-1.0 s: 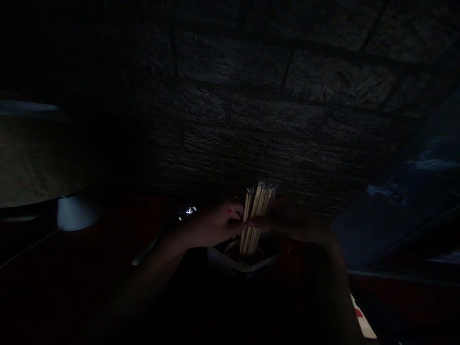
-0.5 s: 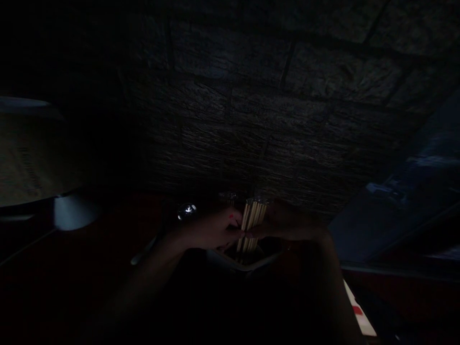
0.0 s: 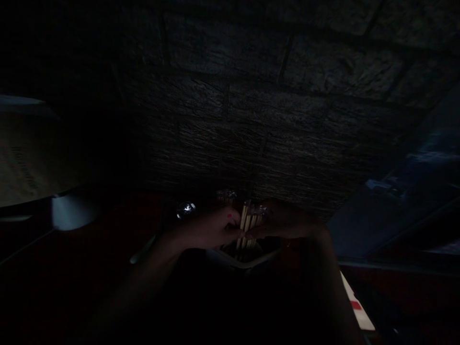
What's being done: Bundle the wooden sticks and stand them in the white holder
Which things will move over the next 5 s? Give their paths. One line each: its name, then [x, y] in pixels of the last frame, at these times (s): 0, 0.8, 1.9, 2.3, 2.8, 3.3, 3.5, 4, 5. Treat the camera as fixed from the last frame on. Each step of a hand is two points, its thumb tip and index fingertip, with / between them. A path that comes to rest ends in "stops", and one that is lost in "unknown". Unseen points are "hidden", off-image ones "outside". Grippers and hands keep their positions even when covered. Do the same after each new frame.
left hand: [245, 234]/[242, 242] [247, 220]/[246, 225] [252, 228]/[248, 224] [246, 226]/[244, 222] [249, 228]/[248, 223] stops
right hand: [247, 239]/[236, 222] [257, 233]/[252, 230] [254, 233]/[253, 230] [257, 236]/[252, 226] [263, 240]/[256, 230] [260, 236]/[253, 224] [264, 233]/[253, 217] [258, 233]/[251, 221] [254, 229]/[254, 227]

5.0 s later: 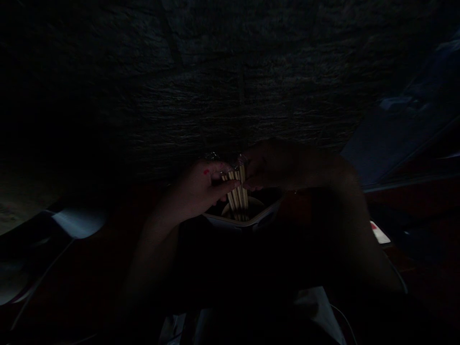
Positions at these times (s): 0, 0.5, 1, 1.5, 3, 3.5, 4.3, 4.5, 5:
left hand: [241, 185]/[238, 187] [243, 184]/[238, 188] [234, 189]/[235, 182] [237, 188]/[238, 185] [235, 188]/[234, 189] [237, 181]/[236, 191] [235, 182]/[236, 191] [237, 187]/[240, 189] [240, 190]/[241, 197]
right hand: [245, 189]/[244, 186] [246, 186]/[243, 186] [248, 187]/[252, 191] [247, 190]/[238, 184] [241, 190]/[236, 185] [245, 190]/[238, 189] [242, 189]/[241, 190] [240, 187]/[238, 189] [240, 188]/[244, 190]

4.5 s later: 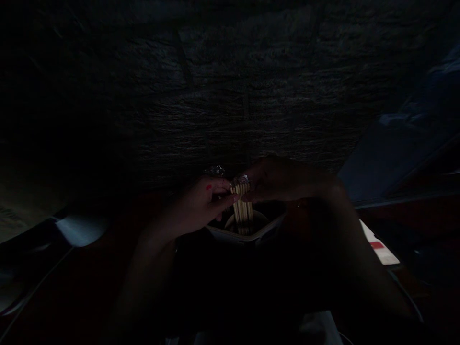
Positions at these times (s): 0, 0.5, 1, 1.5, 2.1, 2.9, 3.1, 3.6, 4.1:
left hand: [241, 200]/[243, 202] [244, 203]/[245, 210] [241, 203]/[245, 205] [240, 201]/[243, 204] [240, 202]/[244, 206] [241, 202]/[239, 205] [239, 199]/[239, 204] [240, 197]/[240, 201] [231, 185]/[233, 182]
right hand: [244, 201]/[242, 202] [245, 201]/[248, 203] [247, 205]/[247, 203] [250, 204]/[238, 196] [248, 200]/[243, 196] [251, 202]/[238, 185] [255, 204]/[240, 186] [252, 202]/[238, 185] [250, 184]/[244, 177]

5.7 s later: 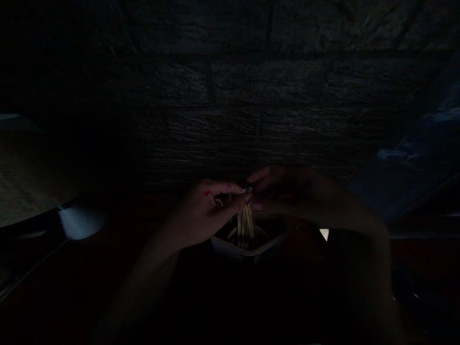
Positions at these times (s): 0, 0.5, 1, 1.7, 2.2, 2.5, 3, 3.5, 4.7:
bundle of wrapped wooden chopsticks: [226, 211] [226, 211] [226, 211] [226, 211] [226, 211] [226, 211] [226, 211] [217, 203] [218, 205]
left hand: [250, 200]/[254, 201] [244, 189]/[245, 199] [217, 178]/[216, 175] [232, 187]/[232, 187] [242, 192]/[244, 192] [251, 202]/[253, 201] [211, 178]/[212, 171] [224, 190]/[226, 178] [223, 183]/[228, 178]
right hand: [258, 208]/[246, 186] [245, 215]/[236, 196] [258, 196]/[255, 176] [246, 210]/[241, 209] [260, 209]/[252, 209] [258, 210]/[253, 210] [237, 199]/[238, 161] [231, 176]/[231, 161] [231, 194]/[226, 185]

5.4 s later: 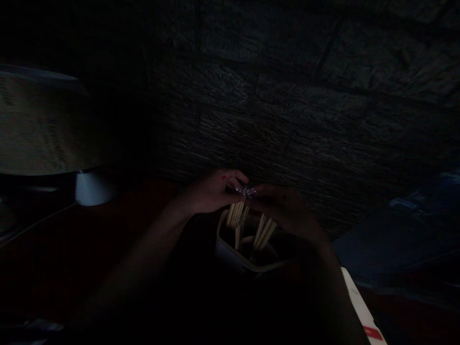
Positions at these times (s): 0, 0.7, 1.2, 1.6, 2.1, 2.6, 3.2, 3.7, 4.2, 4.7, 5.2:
left hand: [246, 197]/[249, 185] [240, 199]/[245, 185] [239, 202]/[244, 188] [243, 201]/[246, 191] [244, 199]/[246, 191] [245, 199]/[246, 194] [244, 201]/[247, 196] [233, 205]/[237, 197] [240, 204]/[242, 206] [239, 208]/[246, 208] [239, 212]/[246, 211]
right hand: [248, 201]/[244, 195] [248, 205]/[244, 196] [253, 204]/[249, 190] [248, 206]/[244, 195] [258, 201]/[256, 193] [252, 207]/[248, 204] [248, 209]/[244, 200] [246, 208]/[240, 201] unknown

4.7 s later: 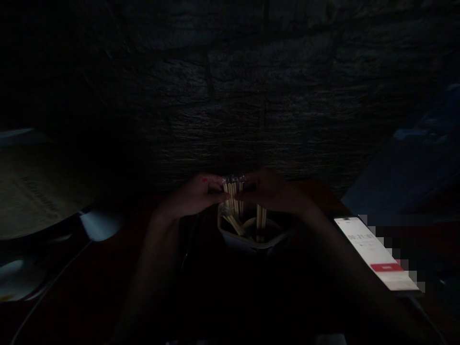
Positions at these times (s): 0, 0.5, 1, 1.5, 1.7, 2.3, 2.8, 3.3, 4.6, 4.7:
left hand: [231, 197]/[239, 195] [232, 201]/[239, 197] [240, 197]/[243, 196] [240, 200]/[247, 188] [241, 205]/[248, 193] [239, 203]/[247, 192] [226, 197]/[231, 194] [229, 193]/[233, 192] [234, 192]/[240, 188] [235, 192]/[241, 187]
right hand: [238, 195]/[236, 198] [245, 194]/[240, 199] [243, 191]/[235, 194] [254, 178]/[245, 177] [255, 182]/[245, 177] [244, 191]/[231, 184] [244, 191]/[234, 188] [238, 191]/[227, 189] stops

